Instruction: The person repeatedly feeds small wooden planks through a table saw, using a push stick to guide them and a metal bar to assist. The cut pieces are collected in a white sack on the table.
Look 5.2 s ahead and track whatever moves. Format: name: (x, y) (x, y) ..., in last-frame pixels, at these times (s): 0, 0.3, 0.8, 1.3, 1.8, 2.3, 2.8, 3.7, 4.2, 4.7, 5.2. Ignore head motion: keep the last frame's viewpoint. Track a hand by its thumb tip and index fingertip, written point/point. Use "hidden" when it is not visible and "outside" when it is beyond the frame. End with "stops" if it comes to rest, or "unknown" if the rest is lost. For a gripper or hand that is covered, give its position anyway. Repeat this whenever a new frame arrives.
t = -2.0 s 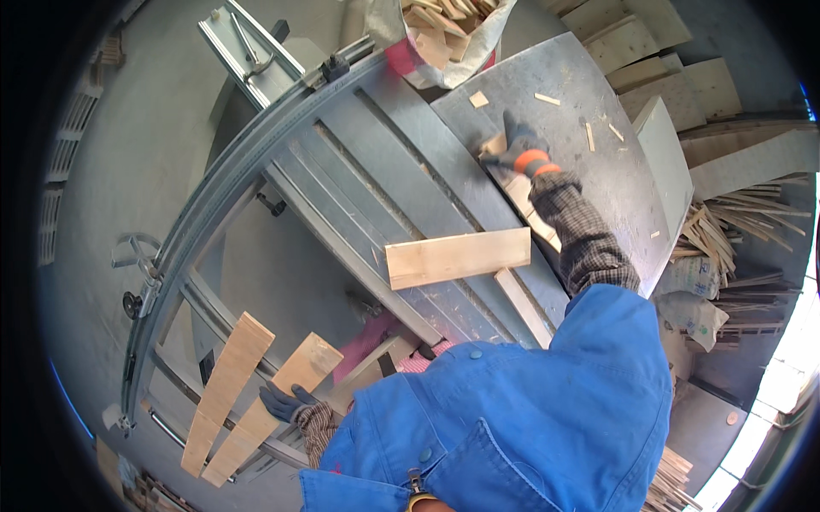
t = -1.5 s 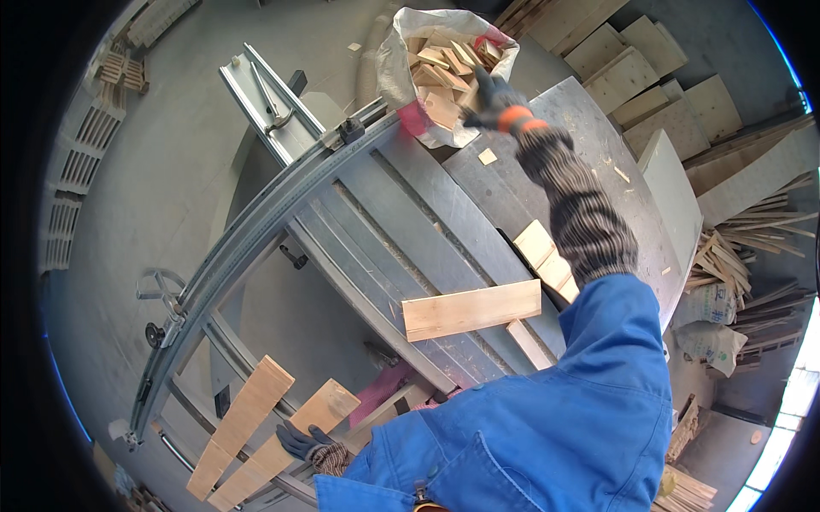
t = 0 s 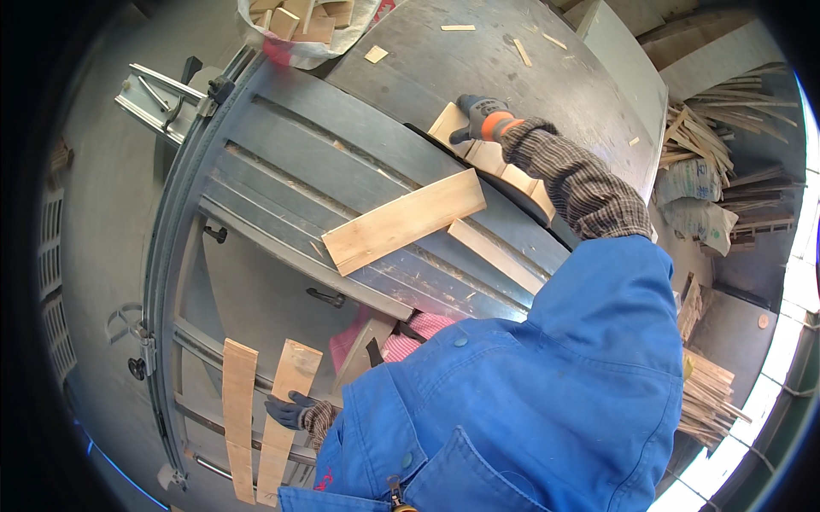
short wide wooden plank: (405, 221) (405, 221) (405, 221) (405, 221) (405, 221) (405, 221) (405, 221) (405, 221) (430, 212) (382, 140) (368, 119)
wooden push stick: (496, 256) (496, 256) (496, 256) (496, 256) (496, 256) (496, 256) (496, 256) (496, 256) (498, 257) (509, 204) (455, 136)
metal sliding saw table: (333, 198) (333, 198) (333, 198) (355, 192) (364, 209) (379, 201) (362, 191) (355, 201) (359, 190) stops
stack of cut wood pieces: (454, 131) (440, 112) outside hidden hidden hidden hidden hidden hidden hidden hidden
left hand: (287, 390)/(267, 394) (288, 394)/(268, 397) (290, 391)/(269, 397) (287, 383)/(266, 390) (292, 374)/(268, 382) (290, 371)/(269, 378) (292, 373)/(270, 378) (330, 312)/(292, 300) (382, 255)/(362, 207) (362, 195)/(337, 167) (349, 173)/(330, 147)
right hand: (458, 138)/(464, 106) (440, 108)/(449, 93) outside (426, 289)/(416, 275) (444, 289)/(434, 276) (450, 288)/(441, 275) (447, 291)/(439, 278) (489, 292)/(491, 268) (531, 298)/(545, 277) (541, 260)/(544, 233) (493, 182)/(485, 165)

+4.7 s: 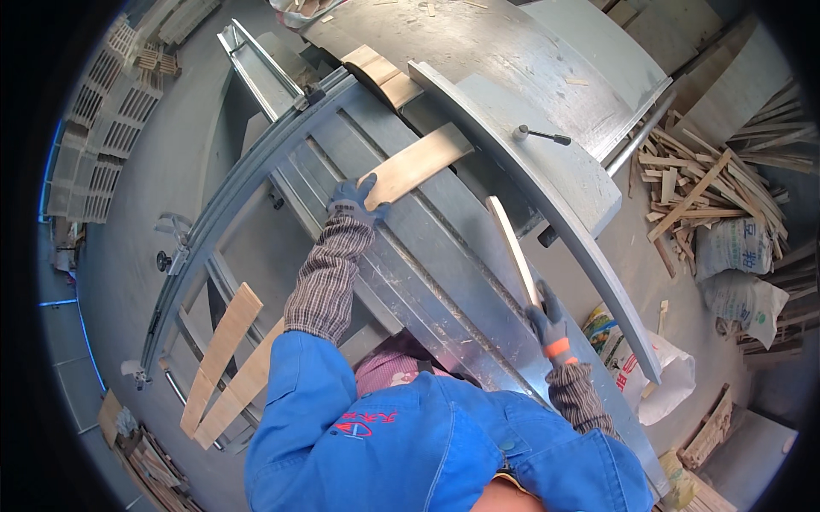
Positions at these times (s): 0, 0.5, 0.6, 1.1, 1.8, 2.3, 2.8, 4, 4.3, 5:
short wide wooden plank: (413, 165) (406, 144) (405, 144) (394, 128) (367, 121) (408, 174) (418, 154) (391, 122) (373, 121) (413, 155)
wooden push stick: (514, 251) (479, 178) (477, 177) (464, 158) (440, 130) (493, 229) (486, 193) (455, 147) (438, 126) (471, 213)
left hand: (385, 208)/(371, 178) (380, 186)/(370, 160) (380, 186)/(370, 159) (375, 170)/(363, 148) (361, 151)/(350, 131) (394, 206)/(384, 175) (404, 193)/(385, 165) (385, 152)/(368, 135) (375, 146)/(358, 128) (402, 191)/(389, 172)
right hand: (529, 308)/(539, 284) (499, 224)/(498, 209) (498, 222)/(497, 207) (485, 196)/(484, 185) (457, 166)/(458, 155) (514, 277)/(517, 257) (507, 238)/(506, 222) (469, 189)/(471, 175) (454, 166)/(455, 155) (496, 262)/(498, 241)

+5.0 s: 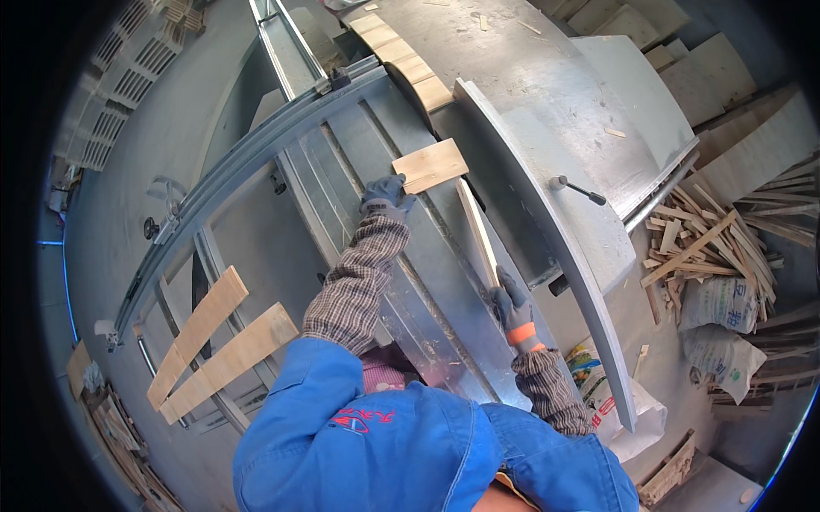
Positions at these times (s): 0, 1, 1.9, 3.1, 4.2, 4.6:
short wide wooden plank: (429, 165) (442, 136) (445, 135) (419, 118) (389, 119) (388, 122)
wooden push stick: (478, 234) (489, 197) (487, 203) (466, 163) (478, 283) (478, 286)
left hand: (411, 200)/(400, 178) (430, 167)/(420, 155) (430, 167)/(421, 154) (417, 140)/(410, 132) (394, 145)/(368, 116) (383, 140)/(382, 118)
right hand: (497, 289)/(501, 268) (502, 250)/(506, 233) (501, 258)/(504, 242) (479, 212)/(481, 199) (505, 337)/(519, 312) (514, 330)/(527, 308)

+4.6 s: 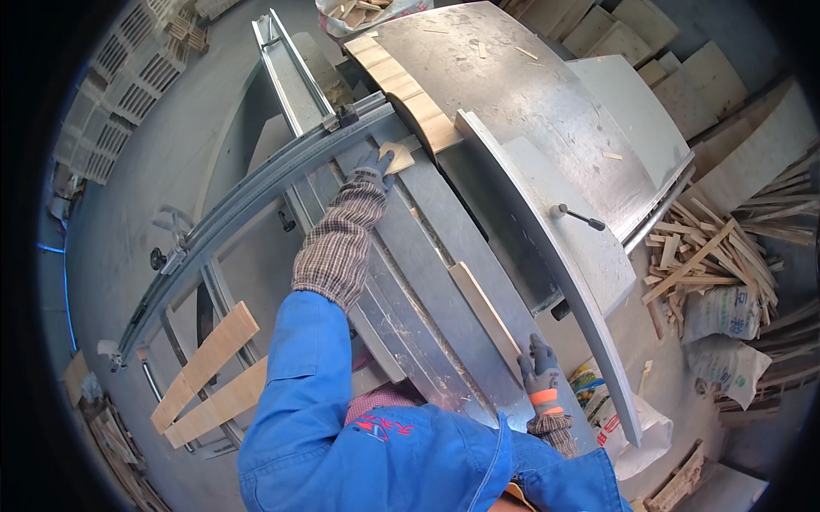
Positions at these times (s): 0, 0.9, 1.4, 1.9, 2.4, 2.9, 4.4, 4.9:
short wide wooden plank: (396, 157) (390, 183) (521, 389) hidden hidden hidden hidden hidden
wooden push stick: (487, 317) (490, 311) (502, 334) (502, 334) (486, 319) (461, 310) (318, 171) (313, 136)
metal sliding saw table: (401, 241) (401, 241) (401, 241) (401, 241) (401, 241) (411, 239) (307, 145) (294, 110)
left hand: (391, 175)/(389, 153) (377, 205)/(369, 197) (507, 387)/(509, 379) (452, 325)/(454, 314) (343, 386)/(322, 355) (347, 388)/(333, 361) (270, 268)/(267, 250) (269, 236)/(268, 232)
right hand: (522, 358)/(534, 337) (509, 352)/(517, 334) (539, 392)/(533, 385) (638, 455)/(631, 445) (486, 338)/(512, 314) (470, 339)/(481, 325) (317, 183)/(338, 160) (335, 70)/(344, 61)

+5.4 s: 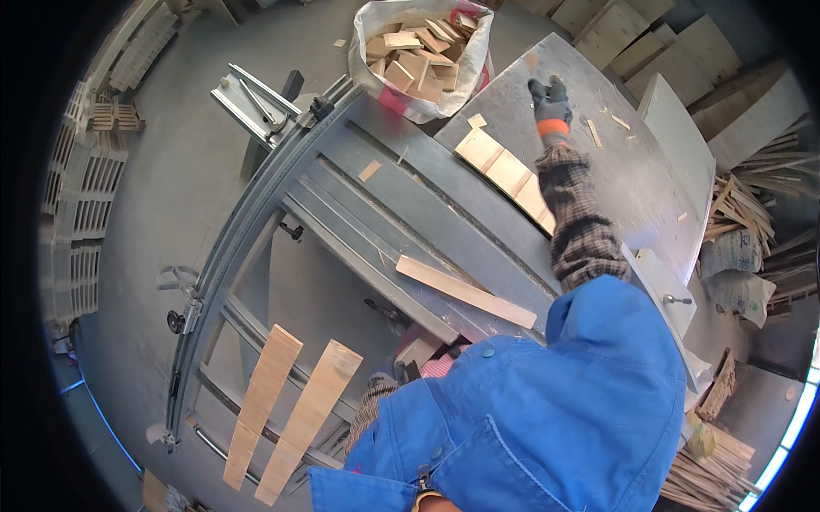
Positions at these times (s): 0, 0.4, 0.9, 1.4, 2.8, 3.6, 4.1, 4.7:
stack of cut wood pieces: (489, 156) (472, 149) (514, 175) (515, 151) hidden hidden hidden hidden
bunch of cut wood blocks: (541, 207) (541, 207) (541, 207) (541, 207) (541, 207) (541, 207) (587, 256) (534, 209)
left hand: (401, 363)/(392, 357) (404, 363)/(395, 355) (408, 365)/(400, 358) (412, 367)/(401, 358) (419, 382)/(412, 372) (419, 386)/(414, 377) stops
right hand: (518, 86)/(533, 78) (465, 169)/(477, 131) (511, 187)/(518, 142) (517, 152)/(511, 143) (589, 168)/(588, 167) (626, 312)/(620, 309) (613, 298)/(616, 303) (583, 216)/(586, 197)

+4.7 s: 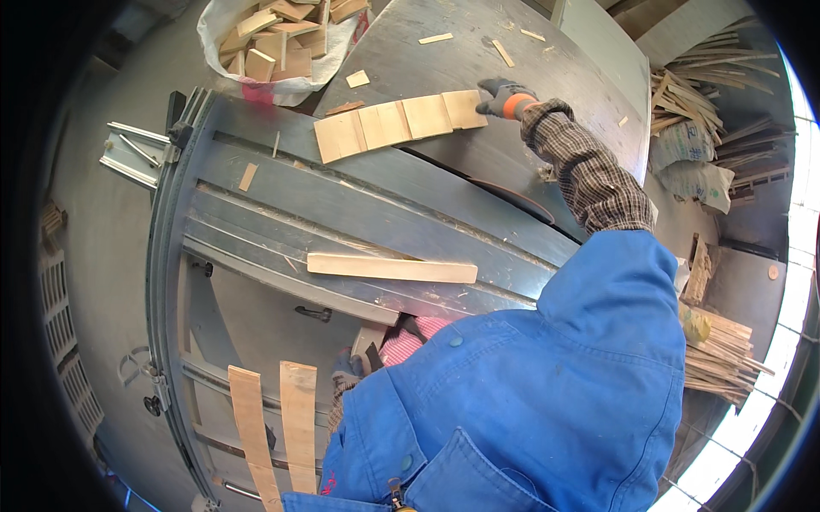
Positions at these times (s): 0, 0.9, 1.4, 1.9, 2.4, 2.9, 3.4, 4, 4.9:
white woven sack: (282, 46) (282, 46) (282, 46) (282, 46) (282, 46) (282, 46) (282, 46) (282, 46) (286, 26)
bunch of cut wood blocks: (402, 122) (368, 129) (345, 134) (317, 147) (295, 116) (214, 45) stops
right hand: (480, 113)/(479, 90) (435, 143)/(412, 90) (399, 149)/(371, 94) (366, 158)/(321, 112) (344, 134)/(315, 69) (289, 20)/outside (357, 10)/(375, 4) outside (348, 2)/outside

